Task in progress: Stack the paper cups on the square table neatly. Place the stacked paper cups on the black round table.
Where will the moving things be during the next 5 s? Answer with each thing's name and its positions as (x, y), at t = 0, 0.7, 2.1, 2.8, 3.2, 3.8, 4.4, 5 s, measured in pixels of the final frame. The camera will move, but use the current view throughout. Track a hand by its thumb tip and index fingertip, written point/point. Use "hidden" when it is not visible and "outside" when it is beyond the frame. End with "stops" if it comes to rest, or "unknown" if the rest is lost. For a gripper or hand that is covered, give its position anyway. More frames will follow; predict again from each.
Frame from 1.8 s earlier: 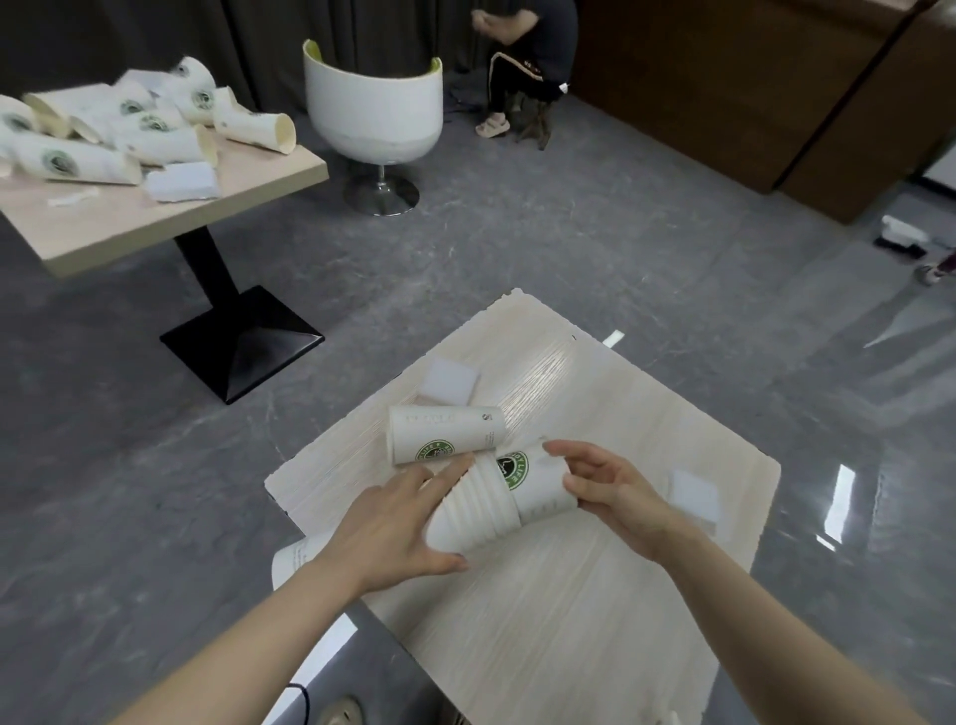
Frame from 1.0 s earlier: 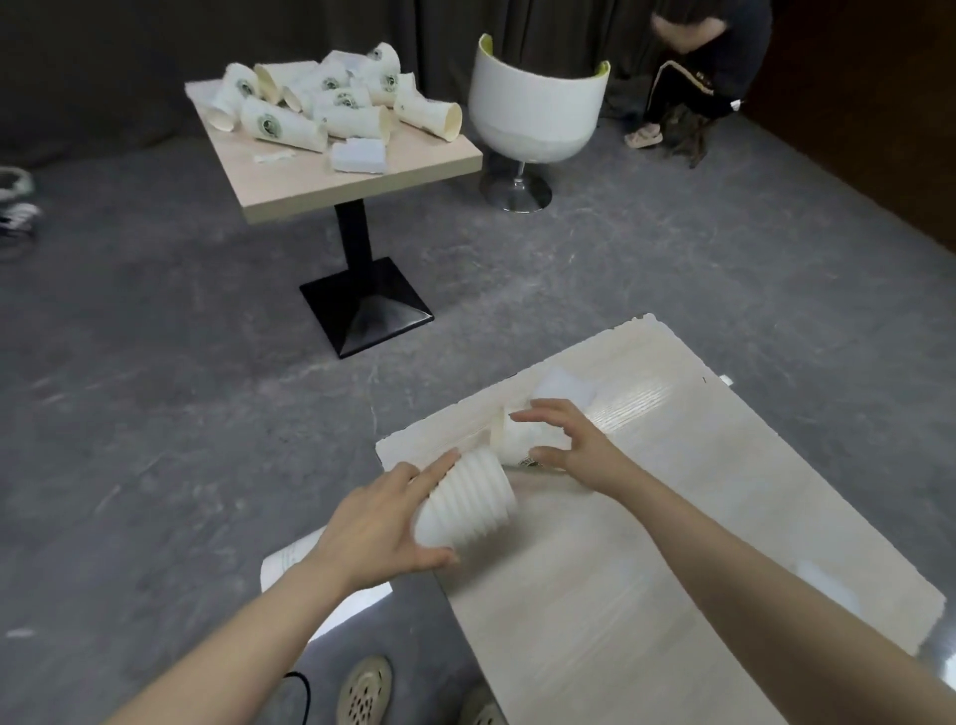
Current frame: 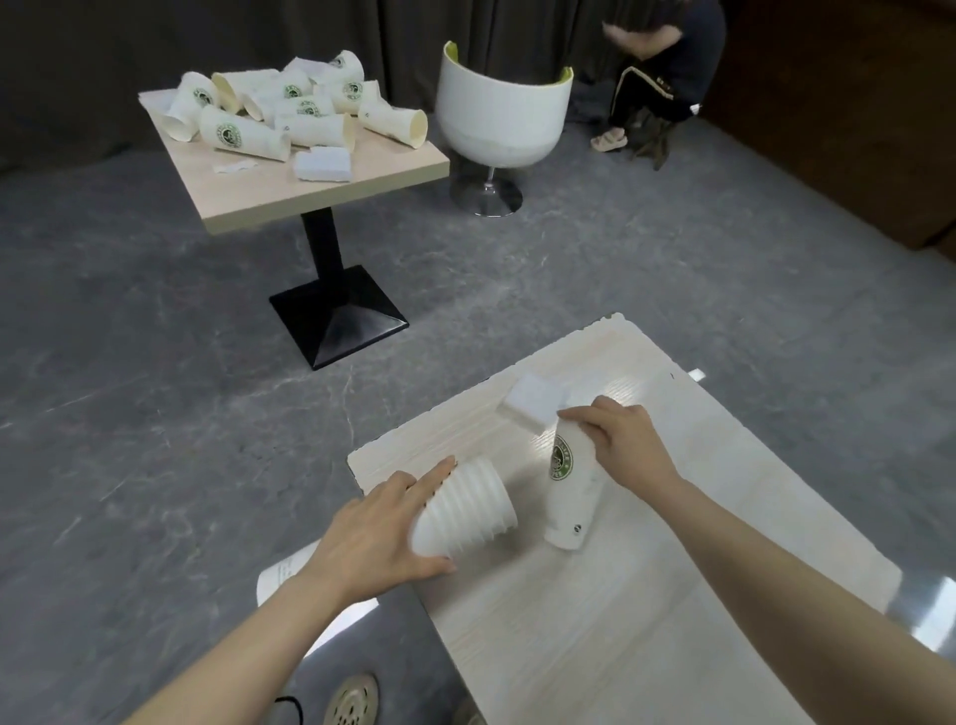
stack of nested paper cups: (429, 525) (445, 522) (537, 508) (584, 469) (557, 474) (58, 401) hidden hidden
white paper cup with green logo: (574, 481) (598, 499) (609, 480) hidden hidden hidden hidden hidden
left hand: (461, 560)/(451, 449) (476, 564)/(476, 449) (566, 560)/(575, 434) (599, 488)/(567, 391) (568, 458)/(543, 380) outside unknown
right hand: (591, 420)/(563, 414) (651, 504)/(646, 461) (618, 502)/(607, 440) (608, 476)/(631, 428) (573, 478)/(623, 421) (39, 371)/(66, 251) unknown

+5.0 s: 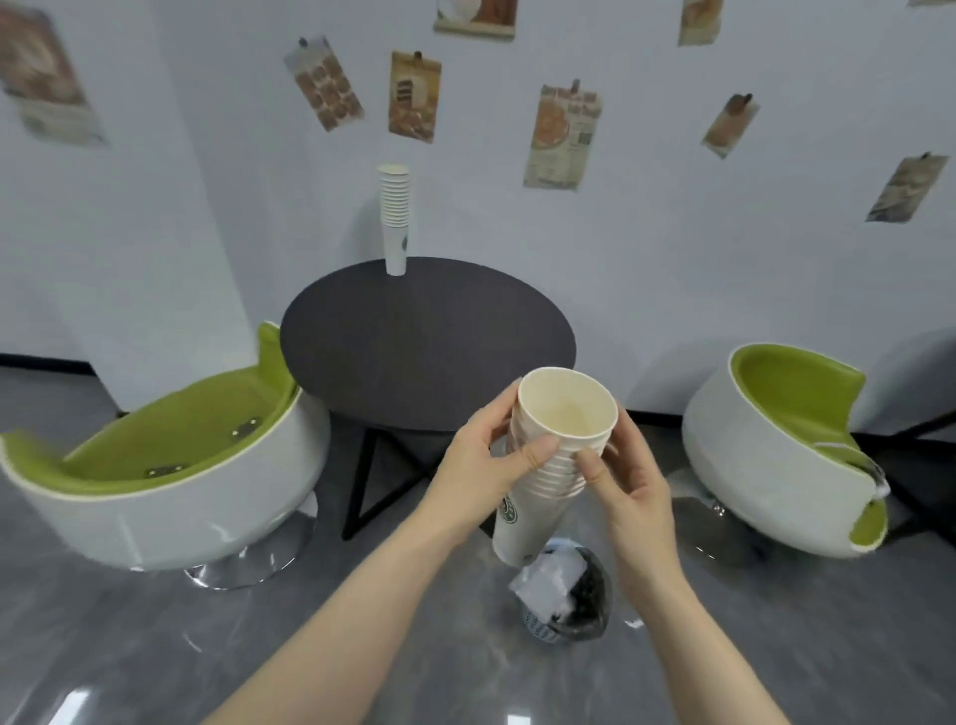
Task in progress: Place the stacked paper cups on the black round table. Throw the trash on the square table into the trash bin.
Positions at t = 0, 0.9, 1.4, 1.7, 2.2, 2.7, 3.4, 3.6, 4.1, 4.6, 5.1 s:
stack of nested paper cups: (548, 466) (447, 234) (428, 167) (407, 93) (388, 101) (390, 154) (390, 151) (390, 151) hidden hidden hidden
left hand: (565, 439)/(557, 379) (446, 211)/(434, 197) (426, 146)/(423, 134) (404, 58)/(392, 49) (384, 68)/(370, 59) (384, 135)/(375, 128) (420, 155)/(427, 151) (458, 195)/(464, 192) (616, 362)/(654, 357) outside unknown
right hand: (573, 449)/(596, 396) (452, 223)/(461, 204) (442, 144)/(449, 138) (419, 53)/(430, 50) (398, 64)/(406, 63) (401, 133)/(406, 131) (440, 178)/(442, 179) (471, 208)/(480, 208) (622, 401)/(662, 404) outside unknown

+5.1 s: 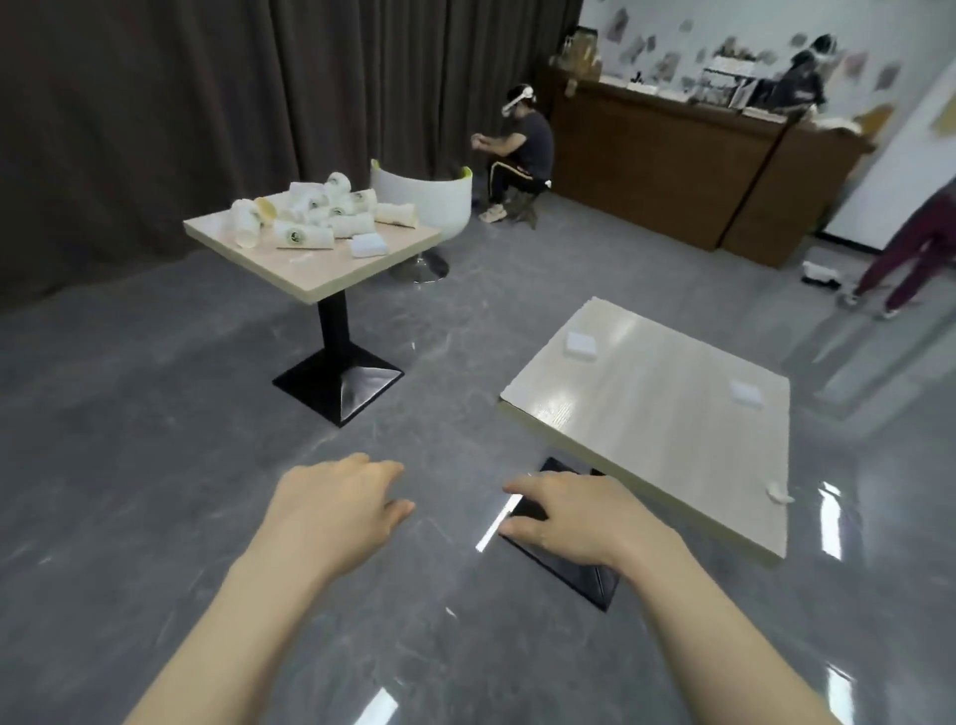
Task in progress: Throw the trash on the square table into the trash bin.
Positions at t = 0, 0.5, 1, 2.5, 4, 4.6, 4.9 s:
white foam block: (581, 345) (581, 345) (581, 345) (600, 363) outside hidden outside
crumpled white paper scrap: (778, 492) (778, 492) (778, 492) (747, 463) outside hidden outside
left hand: (422, 482)/(415, 451) (521, 377)/(523, 360) (584, 341)/(600, 319) (602, 371)/(618, 356) outside unknown
right hand: (497, 516)/(494, 476) (591, 415)/(591, 401) (664, 400)/(679, 382) (716, 456)/(737, 463) outside unknown

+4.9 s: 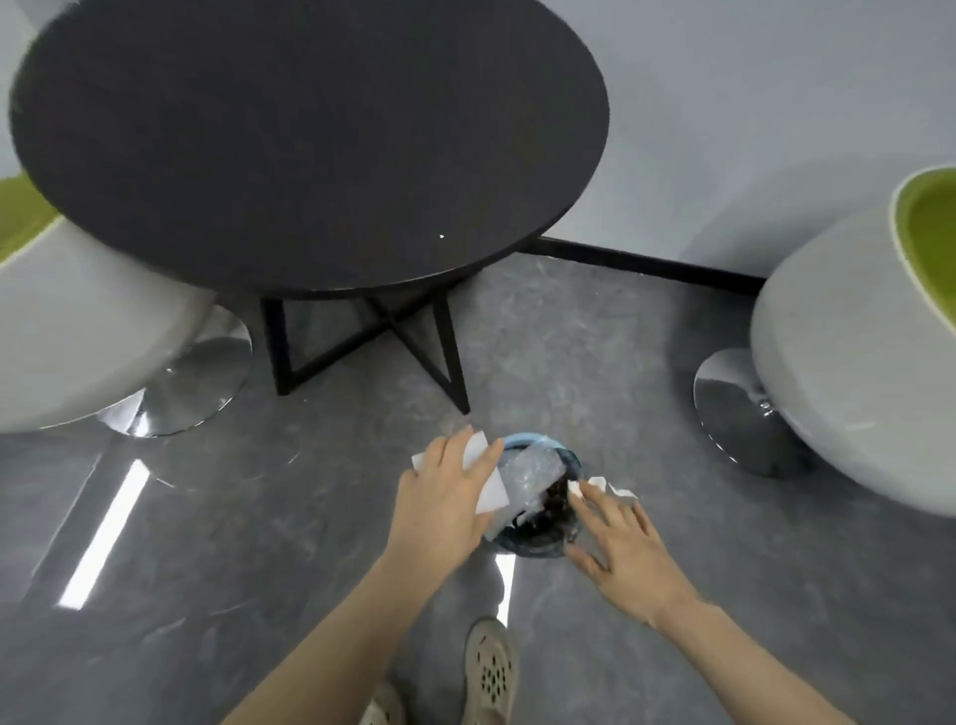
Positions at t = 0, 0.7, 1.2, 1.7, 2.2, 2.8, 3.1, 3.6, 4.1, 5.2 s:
white foam block: (471, 474) (520, 517) stops
left hand: (499, 503)/(502, 427) (545, 496)/(554, 452) (743, 454)/(732, 407) outside unknown
right hand: (572, 551)/(571, 479) (576, 520)/(572, 489) (767, 464)/(764, 424) outside unknown

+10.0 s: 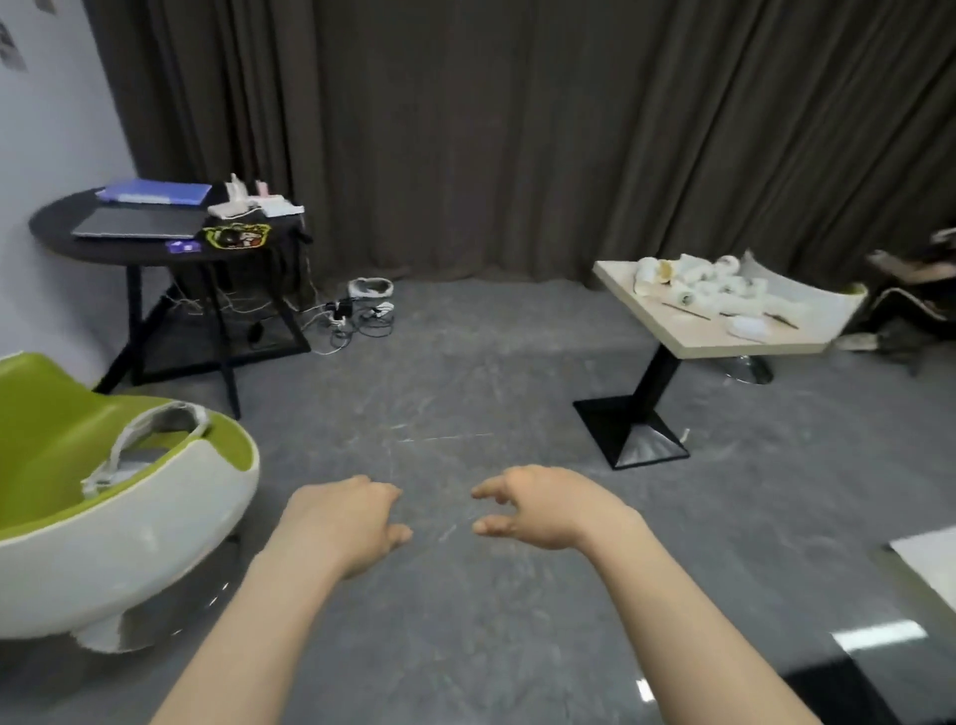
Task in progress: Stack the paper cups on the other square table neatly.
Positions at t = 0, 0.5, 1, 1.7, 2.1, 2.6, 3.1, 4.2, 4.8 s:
white paper cup with green logo: (692, 299) (692, 299) (692, 299) (692, 299) (692, 299) (701, 298) (702, 282) (709, 275) (715, 281)
left hand: (419, 516)/(408, 481) (594, 360)/(580, 350) (620, 288)/(613, 284) (668, 272)/(660, 270) (661, 268)/(654, 266) (661, 268)/(651, 269) (694, 267)/(685, 269) (726, 273)/(702, 255) (733, 281)/(709, 263)
right hand: (472, 519)/(465, 483) (648, 382)/(639, 369) (680, 305)/(677, 300) (700, 292)/(694, 272) (683, 290)/(666, 277) (687, 278)/(670, 287) (714, 261)/(700, 257) (732, 264)/(727, 253) (756, 296)/(756, 285)

